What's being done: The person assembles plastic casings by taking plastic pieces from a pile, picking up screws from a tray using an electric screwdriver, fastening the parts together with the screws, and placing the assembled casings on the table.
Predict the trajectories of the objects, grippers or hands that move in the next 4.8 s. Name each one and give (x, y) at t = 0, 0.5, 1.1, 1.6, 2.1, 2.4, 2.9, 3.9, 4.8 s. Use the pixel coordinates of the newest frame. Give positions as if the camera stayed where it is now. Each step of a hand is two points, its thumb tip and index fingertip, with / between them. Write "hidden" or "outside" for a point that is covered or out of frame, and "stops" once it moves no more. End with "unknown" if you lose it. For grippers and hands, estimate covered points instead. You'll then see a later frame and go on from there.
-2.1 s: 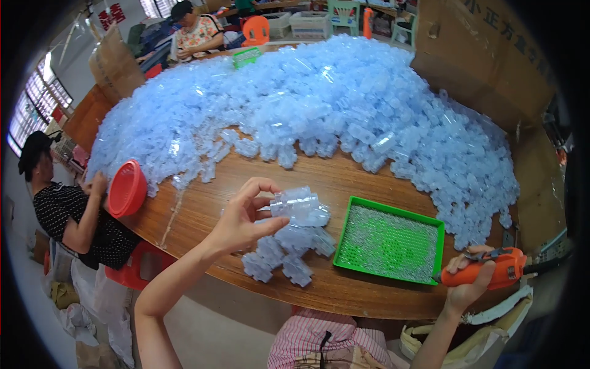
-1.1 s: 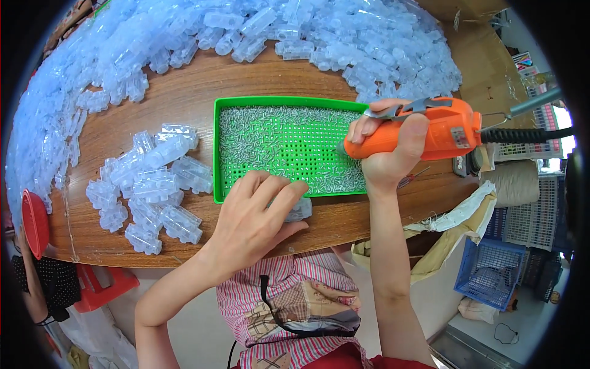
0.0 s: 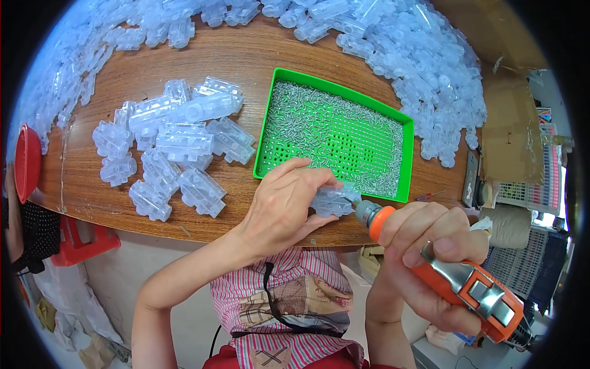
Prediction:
orange electric screwdriver: (447, 272) (404, 283) (498, 212) (486, 176) (481, 182) (478, 181) (476, 180) (476, 186) (463, 164)
clear plastic casing: (334, 200) (334, 201) (338, 214) (231, 196) (116, 118) (120, 107) (137, 98) stops
clear plastic casing: (126, 38) (126, 38) (126, 38) (126, 38) (126, 38) (126, 38) (126, 38) (201, 113) (354, 202)
left hand: (328, 213)/(333, 179) (334, 213)/(337, 180) (321, 229)/(334, 218) (222, 198)/(209, 196) (138, 123)/(117, 101) (129, 108)/(122, 94) (131, 64)/(133, 48) (173, 51)/(242, 81) (343, 219)/(348, 183)
right hand: (447, 354)/(439, 252) (396, 365)/(391, 265) (541, 228)/(491, 170) (501, 161)/(474, 147) (498, 169)/(472, 153) (494, 172)/(466, 151) (491, 168)/(469, 155) (488, 172)/(463, 155) (475, 160)/(434, 129)

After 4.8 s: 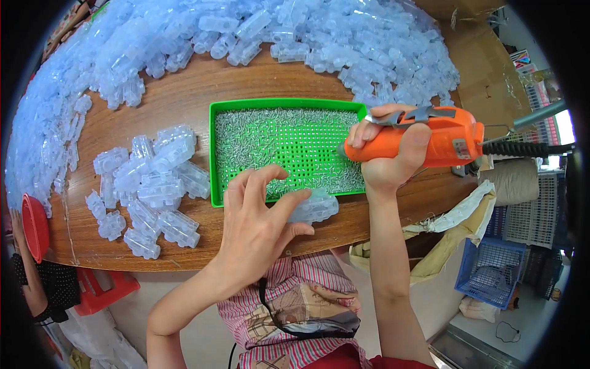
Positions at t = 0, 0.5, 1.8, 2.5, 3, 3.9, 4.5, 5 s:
orange electric screwdriver: (415, 138) (412, 136) (364, 277) (465, 173) (453, 157) (450, 160) (448, 161) (447, 170)
clear plastic casing: (313, 208) (314, 205) (317, 205) (293, 230) (78, 163) (101, 139) (110, 154) (110, 154)
clear plastic casing: (83, 103) (83, 103) (83, 103) (83, 103) (83, 103) (83, 103) (84, 104) (120, 105)
left hand: (307, 226)/(301, 192) (311, 228)/(313, 180) (322, 228)/(306, 187) (279, 240)/(280, 242) (92, 164)/(67, 151) (109, 134)/(110, 128) (94, 108)/(77, 95) (122, 131)/(131, 90)
right hand: (424, 131)/(376, 111) (428, 130)/(374, 112) (348, 301)/(357, 266) (499, 169)/(441, 135) (471, 144)/(436, 125) (466, 147)/(437, 131) (460, 148)/(431, 132) (461, 162)/(429, 141)

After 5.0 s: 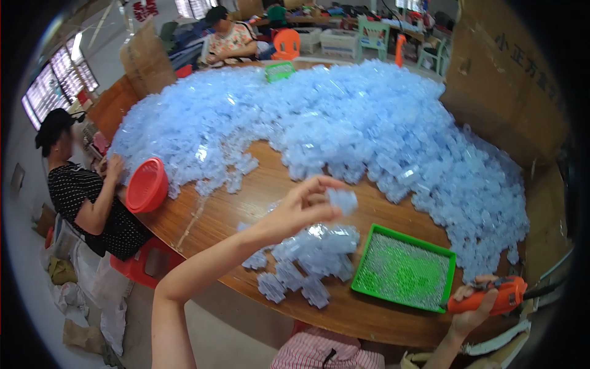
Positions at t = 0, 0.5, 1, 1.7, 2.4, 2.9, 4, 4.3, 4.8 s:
orange electric screwdriver: (487, 296) (486, 300) (488, 299) (477, 280) (473, 280) (472, 280) (442, 336) (443, 331) (494, 286)
clear plastic casing: (341, 200) (384, 329) (392, 315) (408, 309) (410, 308) (410, 308) (410, 307) (412, 307) (397, 305)
left hand: (332, 215)/(338, 189) (385, 343)/(382, 313) (386, 335)/(377, 307) (393, 322)/(404, 304) (398, 320)/(406, 299) (401, 318)/(407, 300) (402, 320)/(409, 299) (404, 319)/(410, 299) (372, 303)/(390, 295)
right hand: (495, 291)/(482, 278) (495, 298)/(476, 281) (496, 298)/(475, 281) (484, 279)/(463, 260) (481, 277)/(458, 260) (484, 280)/(460, 261) outside/(438, 325) (437, 367)/(442, 318) (514, 277)/(490, 264)

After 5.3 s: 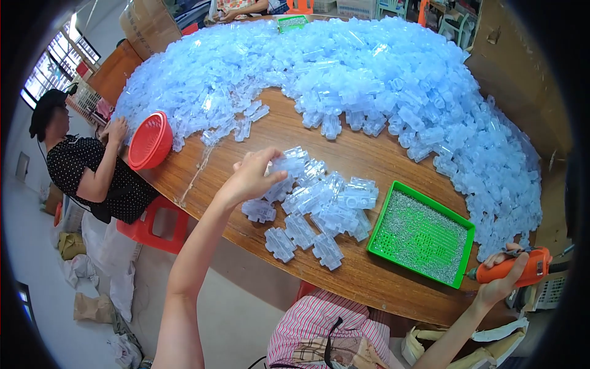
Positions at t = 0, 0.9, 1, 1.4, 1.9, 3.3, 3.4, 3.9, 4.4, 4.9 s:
orange electric screwdriver: (513, 268) (513, 268) (512, 268) (512, 271) (501, 255) (472, 312) (471, 310) (452, 311) (447, 313) (516, 248)
clear plastic casing: (331, 127) (341, 136) (359, 149) (411, 229) (429, 277) (425, 278) (425, 278) (426, 279) (427, 279) (429, 285)
left hand: (285, 174)/(278, 155) (342, 144)/(331, 137) (356, 158)/(349, 144) (398, 235)/(407, 216) (412, 278)/(427, 265) (412, 295)/(427, 256) (412, 295)/(427, 256) (414, 292)/(424, 269) (415, 291)/(423, 269) (406, 286)/(428, 274)
right hand: (525, 257)/(512, 246) (522, 262)/(508, 247) (522, 261)/(507, 248) (519, 265)/(503, 252) (506, 256)/(486, 231) outside/(476, 307) outside/(473, 305) (429, 349)/(455, 316) outside/(458, 312) (524, 234)/(510, 225)

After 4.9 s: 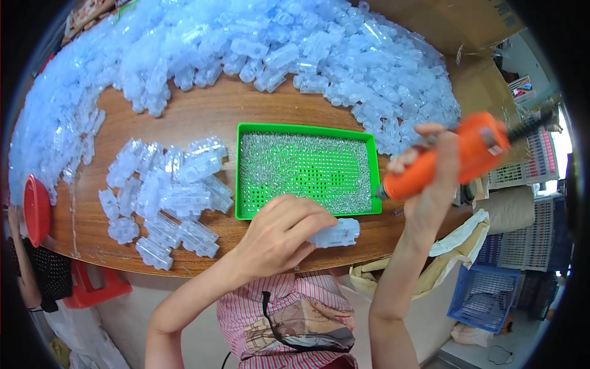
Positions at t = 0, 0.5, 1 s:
orange electric screwdriver: (445, 159) (425, 102) (425, 102)
clear plastic casing: (335, 233) (314, 241) (311, 253)
left hand: (310, 240)/(328, 221) (285, 249)/(297, 215) (280, 261)/(296, 237)
right hand: (451, 136)/(424, 129) (347, 242)/(384, 185) (318, 263)/(328, 224)

